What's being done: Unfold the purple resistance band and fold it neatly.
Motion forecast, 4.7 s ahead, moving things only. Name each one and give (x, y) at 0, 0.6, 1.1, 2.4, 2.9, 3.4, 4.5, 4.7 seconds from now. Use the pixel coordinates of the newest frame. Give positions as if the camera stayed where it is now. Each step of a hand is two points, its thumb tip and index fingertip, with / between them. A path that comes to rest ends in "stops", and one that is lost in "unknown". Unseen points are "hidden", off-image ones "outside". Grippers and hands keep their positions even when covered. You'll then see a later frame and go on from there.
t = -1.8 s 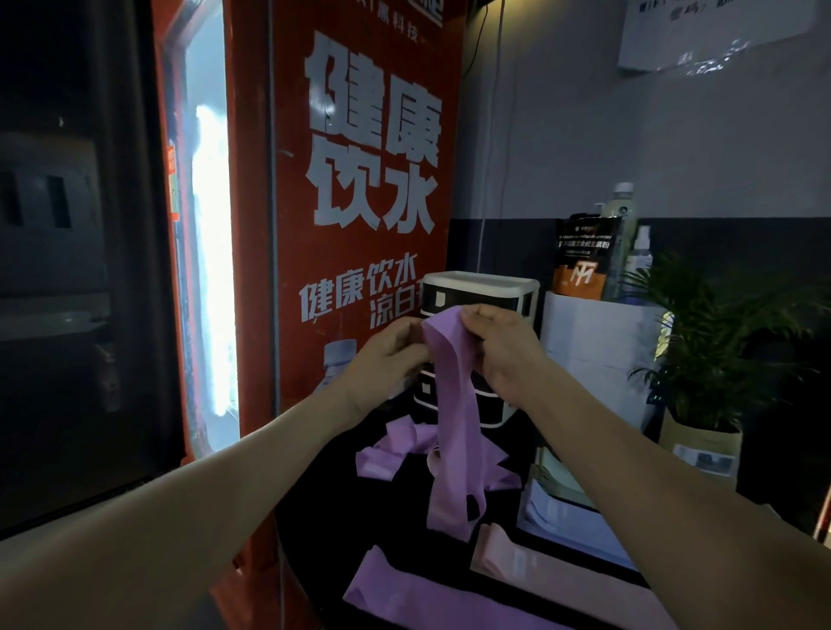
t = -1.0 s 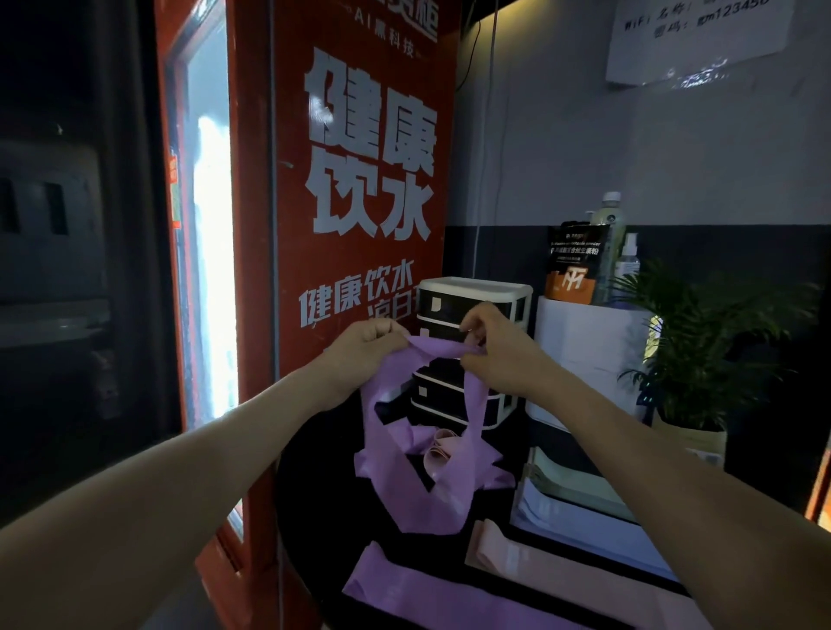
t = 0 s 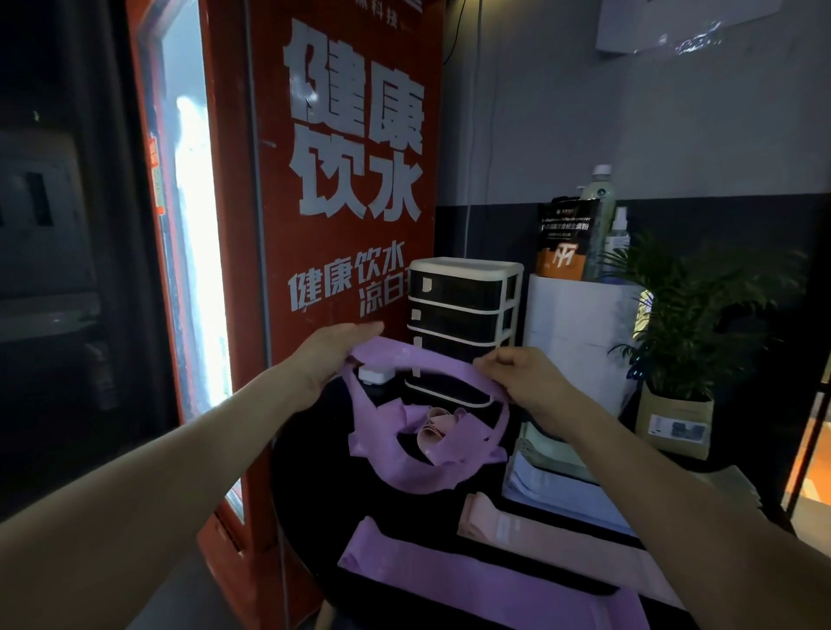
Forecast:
purple resistance band: (422, 413) (430, 432) (411, 410) (481, 586) (487, 612) (473, 604) (488, 616) (495, 614)
left hand: (384, 324)/(374, 341) (389, 347)/(392, 341) (419, 303)/(421, 291) (358, 476)/(355, 476) (364, 520)/(357, 525) (364, 520)/(356, 523) (476, 608)/(477, 543) (474, 604)/(475, 540)
right hand: (474, 360)/(469, 373) (452, 379)/(445, 387) (415, 336)/(415, 328) (623, 578)/(636, 581) (649, 608)/outside (517, 584)/(510, 556) (542, 628)/(548, 572) outside/(561, 573)

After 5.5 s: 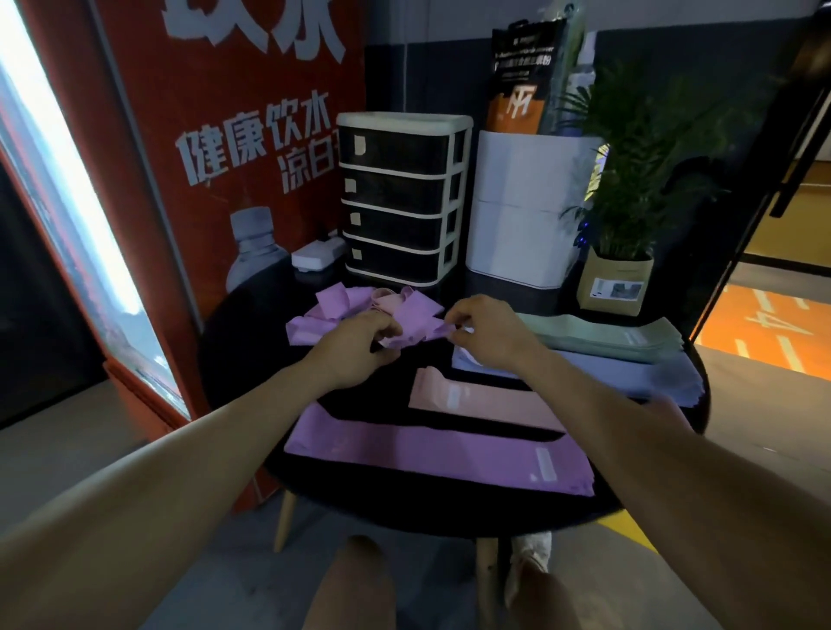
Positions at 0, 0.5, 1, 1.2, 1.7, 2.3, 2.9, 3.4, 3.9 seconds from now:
purple resistance band: (415, 320) (408, 314) (405, 245) (405, 239) (379, 236) (380, 229) (386, 232) (375, 234) (383, 222)
left hand: (396, 349)/(397, 327) (383, 329)/(389, 318) (391, 194)/(394, 199) (378, 167)/(383, 170) (353, 143)/(348, 162) (382, 166)/(382, 129) (379, 128)/(375, 126) (379, 129)/(379, 133) (394, 104)/(395, 107)
right hand: (451, 330)/(447, 319) (427, 317)/(416, 305) (414, 265)/(414, 249) (401, 219)/(398, 207) (389, 160)/(388, 160) (388, 142)/(380, 145) (397, 127)/(395, 130) (381, 116)/(379, 119) (382, 66)/(385, 70)

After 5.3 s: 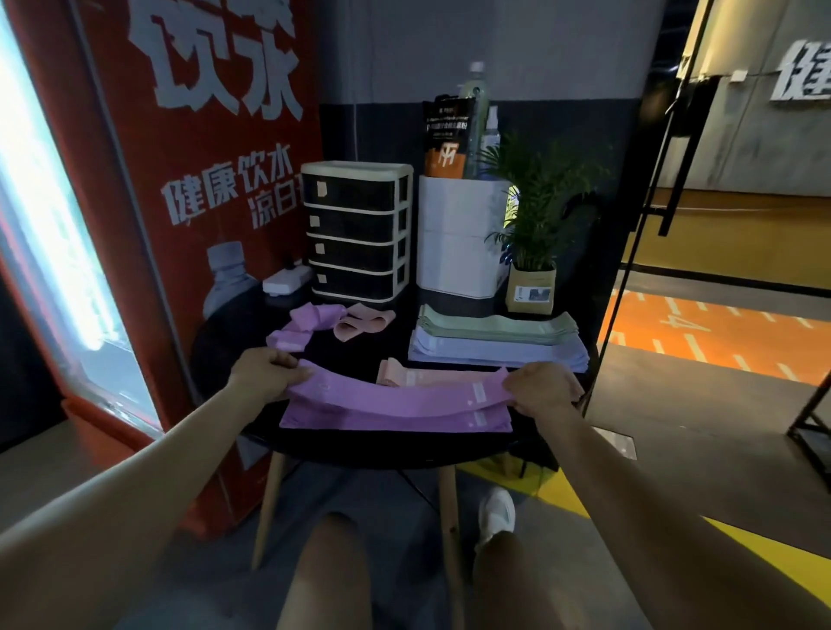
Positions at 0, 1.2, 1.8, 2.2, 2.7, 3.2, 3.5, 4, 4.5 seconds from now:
purple resistance band: (400, 394) (389, 415) (302, 391) stops
purple resistance band: (316, 317) (316, 317) (316, 317) (316, 317) (324, 315) (313, 303) (311, 285) (301, 246) (337, 256)
purple resistance band: (288, 338) (288, 338) (288, 338) (288, 338) (289, 336) (289, 334) (288, 320) (292, 293) (300, 301)
left hand: (307, 374)/(298, 371) (306, 403)/(294, 394) (310, 358)/(302, 362) (329, 331)/(323, 323) (321, 325)/(317, 307) (302, 300)/(304, 297) (291, 270)/(293, 270) (267, 253)/(268, 251) (253, 306)/(265, 305)
right hand: (509, 380)/(505, 377) (406, 423)/(405, 405) (403, 375)/(399, 369) (393, 319)/(389, 315) (359, 307)/(352, 305) (325, 305)/(326, 299) (315, 268)/(318, 270) (340, 209)/(337, 213) (377, 195)/(372, 194)

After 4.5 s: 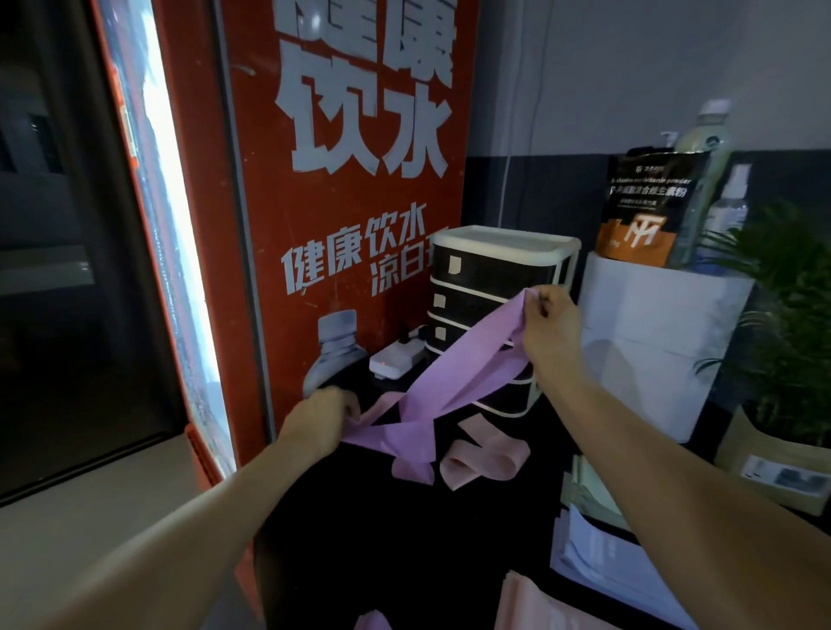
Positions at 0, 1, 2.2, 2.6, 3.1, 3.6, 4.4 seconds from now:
purple resistance band: (461, 370) (421, 359) (389, 495) (417, 477) (419, 434) (427, 419) (452, 403)
purple resistance band: (400, 444) (343, 421) (351, 485) (351, 479) (379, 490) stops
left hand: (344, 421)/(358, 421) (352, 298)/(363, 303) (395, 410)/(378, 410) (406, 402)/(395, 404) (405, 359)/(418, 341) (421, 338)/(432, 320) (437, 286)/(431, 267)
right hand: (533, 295)/(524, 291) (486, 315)/(475, 320) (397, 536)/(381, 512) (429, 421)/(427, 428) (443, 393)/(431, 396) (443, 347)/(442, 340) (460, 318)/(470, 309)

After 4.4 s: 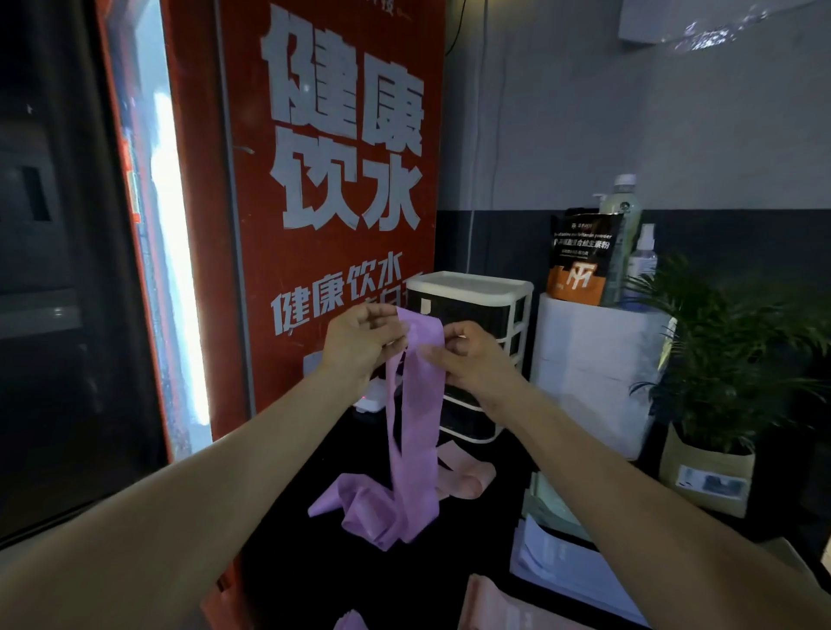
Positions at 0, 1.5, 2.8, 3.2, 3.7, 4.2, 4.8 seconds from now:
purple resistance band: (417, 422) (429, 446) (431, 450) (441, 451) (440, 458) (452, 441) (446, 470)
left hand: (403, 325)/(398, 310) (367, 420)/(327, 443) (427, 381)/(434, 392) (427, 382)/(436, 388) (432, 374)/(418, 360) (452, 339)/(456, 330) (365, 371)/(362, 362)
right hand: (420, 350)/(428, 343) (505, 410)/(524, 431) (441, 390)/(443, 368) (440, 386)/(441, 368) (439, 376)/(437, 373) (451, 390)/(451, 368) (548, 569)/(565, 564)

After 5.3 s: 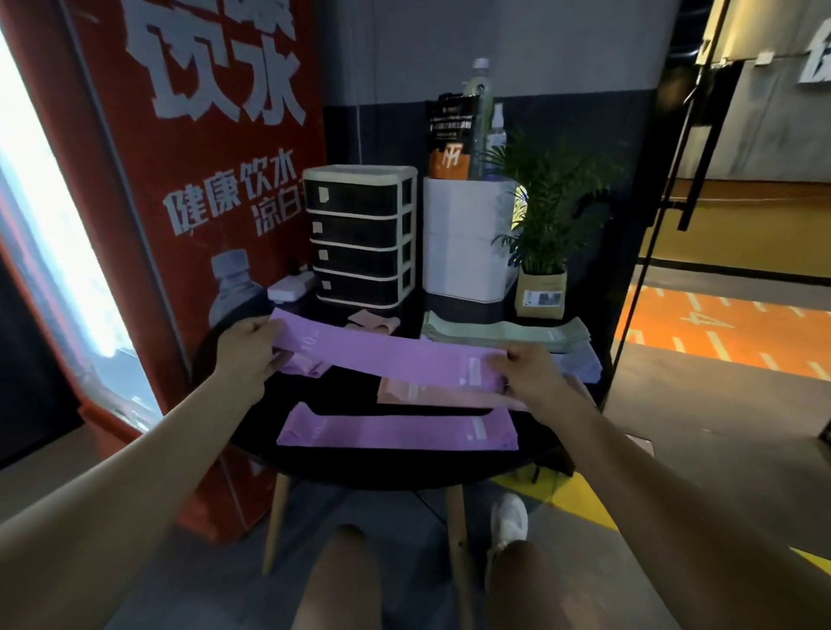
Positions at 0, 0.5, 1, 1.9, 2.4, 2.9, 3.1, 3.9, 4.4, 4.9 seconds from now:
purple resistance band: (387, 355) (398, 413) (397, 431) (390, 432) stops
purple resistance band: (303, 364) (303, 364) (303, 364) (303, 364) (303, 364) (308, 357) (309, 359) (319, 316) (315, 297) (348, 283)
left hand: (278, 321)/(280, 318) (286, 380)/(290, 396) (297, 407)/(290, 419) (297, 410)/(287, 414) (293, 387)/(285, 396) (296, 356)/(289, 344) (302, 356)/(298, 350) (299, 270)/(299, 278) (294, 222)/(304, 245) (344, 303)/(343, 294)
right hand: (489, 360)/(497, 368) (504, 379)/(520, 402) (500, 402)/(514, 414) (397, 435)/(399, 418) (397, 412)/(395, 412) (344, 351)/(342, 343) (335, 351)/(334, 342) (319, 266)/(316, 270) (311, 235)/(308, 233) (345, 196)/(342, 196)

